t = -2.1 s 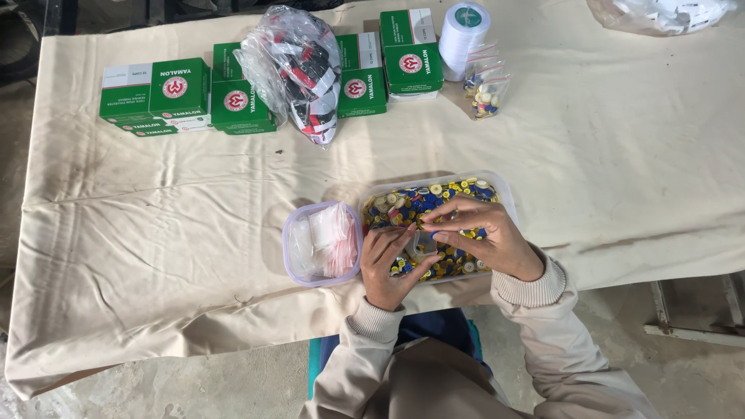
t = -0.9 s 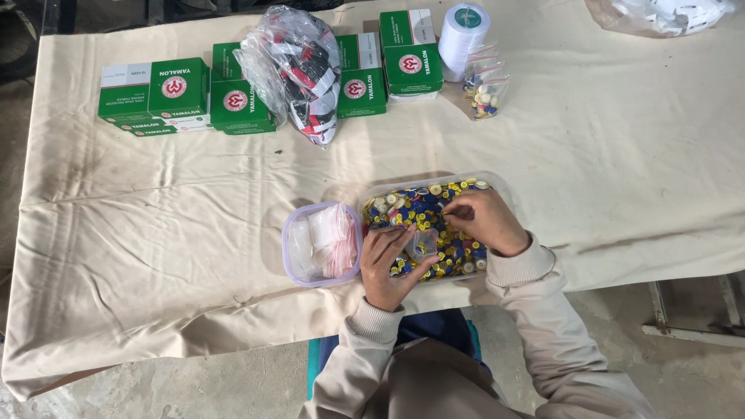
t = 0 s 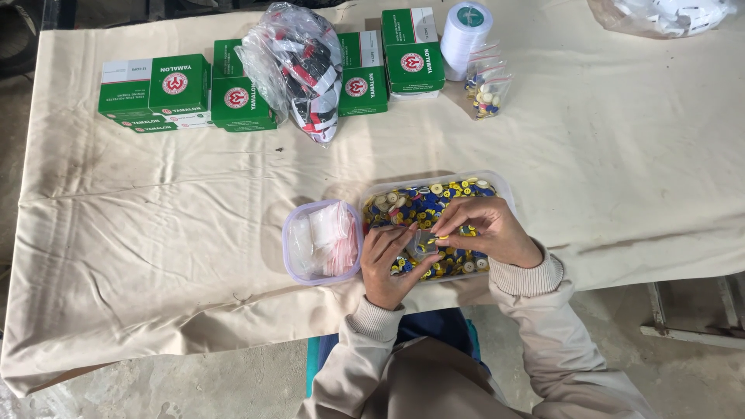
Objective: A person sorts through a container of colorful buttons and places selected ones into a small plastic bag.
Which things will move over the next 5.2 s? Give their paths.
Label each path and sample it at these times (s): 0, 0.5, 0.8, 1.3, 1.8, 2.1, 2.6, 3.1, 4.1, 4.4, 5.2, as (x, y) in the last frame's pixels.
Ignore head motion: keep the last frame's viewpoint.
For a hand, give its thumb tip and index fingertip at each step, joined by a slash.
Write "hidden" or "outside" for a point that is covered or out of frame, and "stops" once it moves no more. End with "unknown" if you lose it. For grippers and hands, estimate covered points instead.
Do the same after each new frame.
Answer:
pinch of yellow and white buttons: hidden hidden hidden hidden hidden (465, 206) (463, 216) (444, 234) hidden hidden hidden
right hand: (439, 242)/(435, 232) (438, 242)/(435, 234) (436, 247)/(431, 237) (456, 209)/(451, 199) (462, 218)/(462, 205) (464, 209)/(464, 204) (464, 222)/(460, 209) (441, 244)/(434, 230) (442, 228)/(436, 211) (477, 183)/(472, 174) (460, 205)/(458, 196)

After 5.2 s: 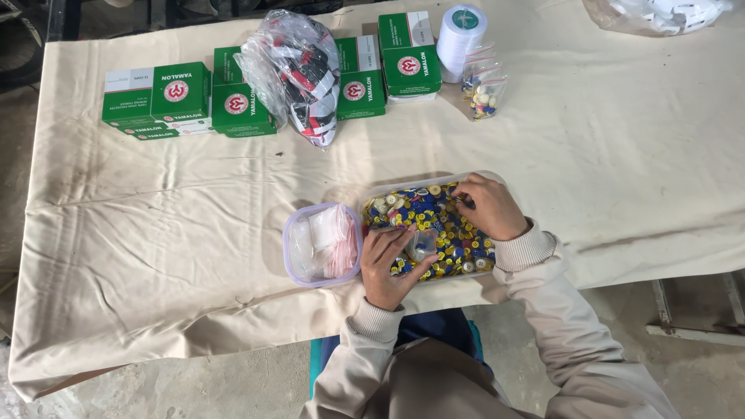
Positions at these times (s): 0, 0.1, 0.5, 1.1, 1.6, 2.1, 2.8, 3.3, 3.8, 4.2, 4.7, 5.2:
pinch of blue and white buttons: hidden (457, 198) (462, 202) (436, 239) (429, 236) (428, 233) (428, 235) hidden hidden hidden hidden hidden
pinch of yellow buttons: hidden hidden hidden hidden hidden hidden hidden hidden hidden hidden (456, 205) (447, 224)
right hand: (458, 205)/(456, 196) (459, 204)/(458, 196) (464, 206)/(462, 195) (440, 243)/(433, 229) (437, 236)/(429, 223) (432, 236)/(427, 223) (436, 233)/(430, 222) (435, 236)/(432, 223) (451, 196)/(447, 189) (448, 212)/(452, 197) (456, 207)/(455, 201) (448, 230)/(447, 219)

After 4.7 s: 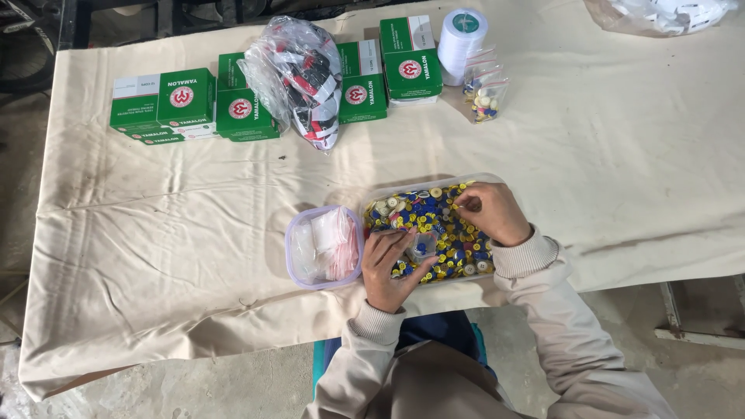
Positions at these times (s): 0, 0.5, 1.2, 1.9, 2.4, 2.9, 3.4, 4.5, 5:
pinch of yellow buttons: (458, 207) (447, 226) (438, 239) (431, 236) hidden hidden hidden hidden hidden
right hand: (458, 209)/(457, 204) (448, 233)/(446, 222) (439, 242)/(436, 230) (436, 236)/(433, 226) (443, 199)/(439, 193) (437, 202)/(439, 195) (440, 202)/(439, 198) (434, 207)/(432, 198) (432, 205)/(433, 202)

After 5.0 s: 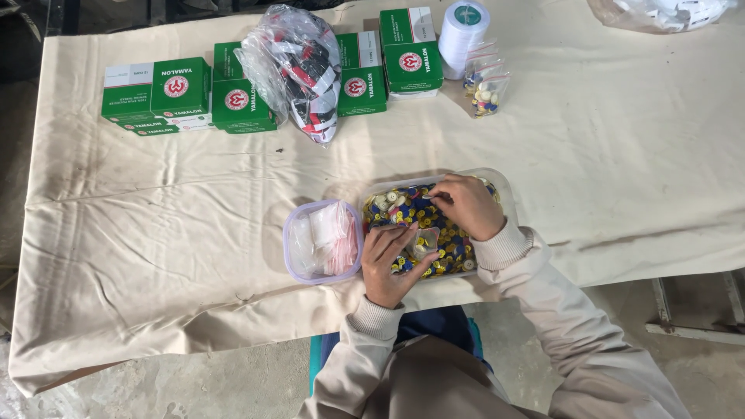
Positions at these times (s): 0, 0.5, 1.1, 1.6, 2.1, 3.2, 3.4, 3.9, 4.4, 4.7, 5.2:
small clear zip bag of buttons: (425, 242) (423, 242) (425, 242) (433, 241) (453, 242) (514, 111) (503, 106) (503, 108) (498, 113) stops
small clear zip bag: hidden hidden hidden hidden hidden hidden hidden hidden (326, 222) (361, 233) (392, 244)
pinch of blue buttons: (428, 197) (444, 213) (434, 235) hidden hidden hidden hidden hidden hidden hidden hidden
left hand: (436, 249)/(418, 226) (436, 251)/(417, 226) (437, 250)/(416, 227) (434, 247)/(413, 212) (472, 255)/(466, 222) (441, 262)/(438, 226) (417, 266)/(414, 233) (336, 255)/(333, 237) (330, 224)/(333, 226) (375, 243)/(377, 238) (410, 268)/(402, 268)
right hand: (432, 200)/(433, 197) (445, 219)/(440, 210) (438, 243)/(429, 226) (442, 236)/(436, 231) (455, 232)/(449, 188) (518, 106)/(518, 110) (510, 102)/(511, 102) (490, 131)/(504, 109) (522, 136)/(536, 114) (458, 227)/(450, 210) (421, 262)/(424, 233)

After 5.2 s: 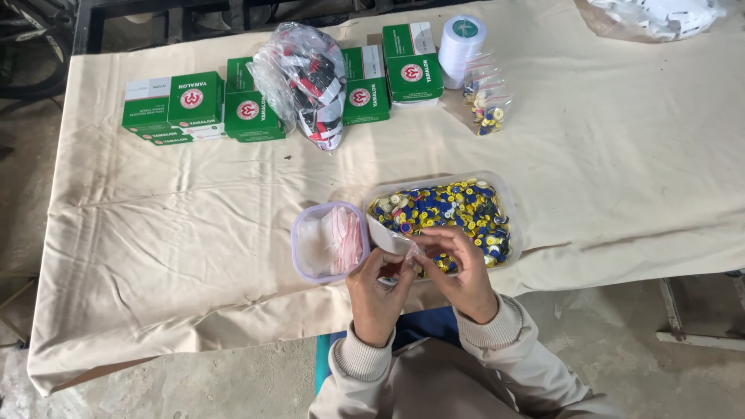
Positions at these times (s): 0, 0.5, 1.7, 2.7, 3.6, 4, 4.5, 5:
small clear zip bag: (391, 239) (394, 262) (399, 257) (426, 257) (414, 244) stops
pinch of cream and yellow buttons: hidden hidden hidden hidden hidden (483, 235) (425, 240) hidden
left hand: (409, 262)/(402, 262) (426, 272)/(418, 279) (364, 250)/(354, 236) (433, 262)/(428, 239) (433, 253)/(406, 224) stops
right hand: (420, 255)/(421, 227) (426, 262)/(426, 253) (428, 267)/(429, 262) (439, 261)/(433, 246) (485, 255)/(490, 252) (488, 239)/(488, 234) (437, 237)/(433, 229) (428, 231)/(426, 223)

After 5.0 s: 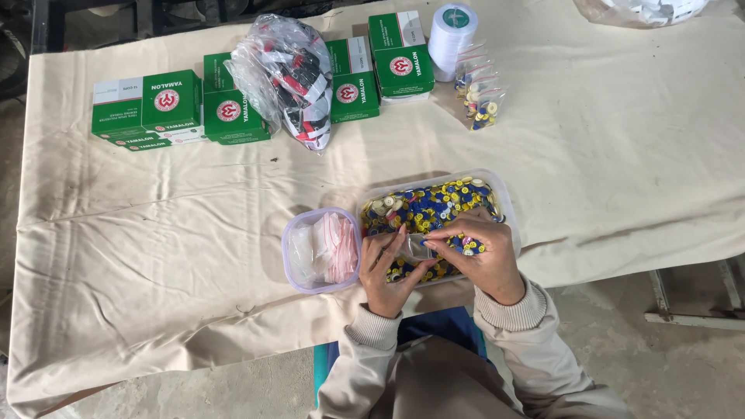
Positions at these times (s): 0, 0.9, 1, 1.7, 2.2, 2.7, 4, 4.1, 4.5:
pinch of mixed buttons: hidden hidden hidden (472, 221) (426, 245) (424, 242) (416, 236) stops
right hand: (430, 238)/(428, 231) (479, 238)/(475, 223) (477, 234)/(475, 224) (469, 227)/(468, 215) (425, 254)/(420, 238) (426, 250)/(420, 237) (419, 235)/(415, 229) stops

